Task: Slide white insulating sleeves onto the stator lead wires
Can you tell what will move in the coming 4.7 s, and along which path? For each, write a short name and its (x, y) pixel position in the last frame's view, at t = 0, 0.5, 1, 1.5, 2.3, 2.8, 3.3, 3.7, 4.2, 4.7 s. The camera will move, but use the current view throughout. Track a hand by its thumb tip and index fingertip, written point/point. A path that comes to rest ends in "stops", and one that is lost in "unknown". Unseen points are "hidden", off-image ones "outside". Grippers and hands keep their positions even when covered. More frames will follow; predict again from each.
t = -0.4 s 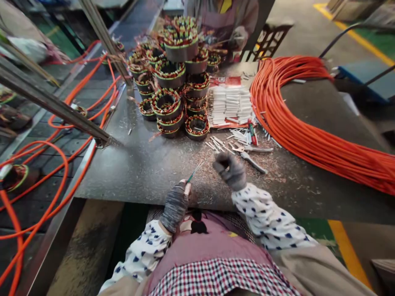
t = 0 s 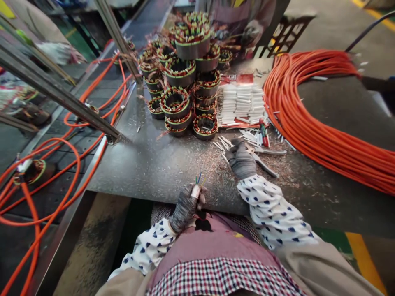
copper-wound stator with lead wires: (195, 197) (199, 201) (196, 196) (201, 195) (201, 197) (198, 199) (198, 201) (195, 202) (199, 207) (195, 203)
thin white sleeve: hidden (226, 161) (208, 187) (207, 187) (208, 190) (204, 188) (205, 191) (202, 191) hidden hidden
wide white sleeve: hidden hidden hidden hidden hidden (239, 119) (225, 143) (211, 169) (213, 189) (203, 191)
wide white sleeve: hidden hidden hidden hidden hidden (245, 115) (237, 127) (229, 138) (217, 156) (197, 181)
left hand: (200, 184)/(206, 192) (205, 187)/(207, 194) (205, 188)/(202, 186) (207, 180)/(209, 192) (207, 183)/(208, 192) (203, 182)/(202, 190) (204, 185)/(202, 196) (201, 186)/(200, 194) (203, 193)/(206, 206) (198, 185)/(204, 187)

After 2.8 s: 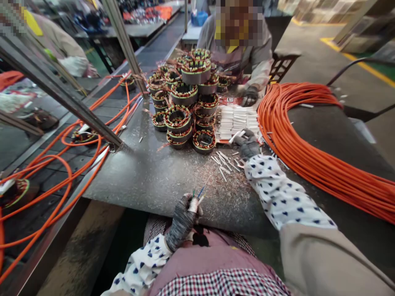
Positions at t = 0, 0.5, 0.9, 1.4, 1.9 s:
copper-wound stator with lead wires: (194, 211) (194, 214) (191, 214) (194, 220) (191, 216)
wide white sleeve: (235, 136) (222, 158) (208, 182) (209, 202) (199, 204)
wide white sleeve: (241, 134) (233, 144) (226, 154) (214, 170) (195, 193)
left hand: (200, 195)/(198, 203) (200, 197)/(198, 209) (198, 198)/(197, 207) (199, 205)/(202, 220) (195, 197)/(200, 200)

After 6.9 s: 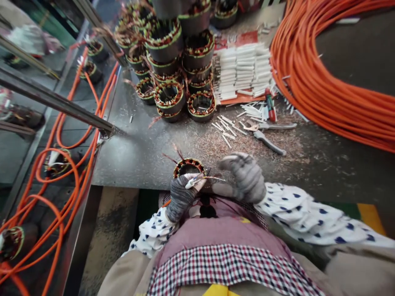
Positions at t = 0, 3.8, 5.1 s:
copper-wound stator with lead wires: (188, 175) (194, 180) (196, 178)
orange power cable: (167, 202) (164, 193) (165, 188)
left hand: (205, 181)/(203, 178) (208, 177)/(202, 173) (207, 169)/(208, 164)

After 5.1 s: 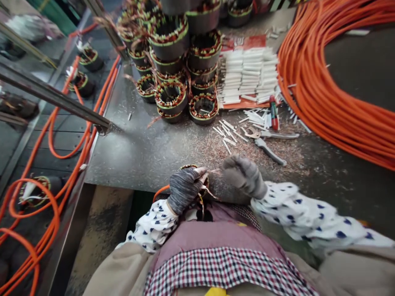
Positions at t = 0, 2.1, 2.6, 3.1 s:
copper-wound stator with lead wires: (194, 183) (178, 174) (186, 173) (192, 178)
grey-handled pliers: (263, 141) (211, 170) (209, 161) hidden
left hand: (205, 174)/(207, 169) (195, 167)/(198, 164) (192, 158)/(195, 156) (193, 163)/(198, 155)

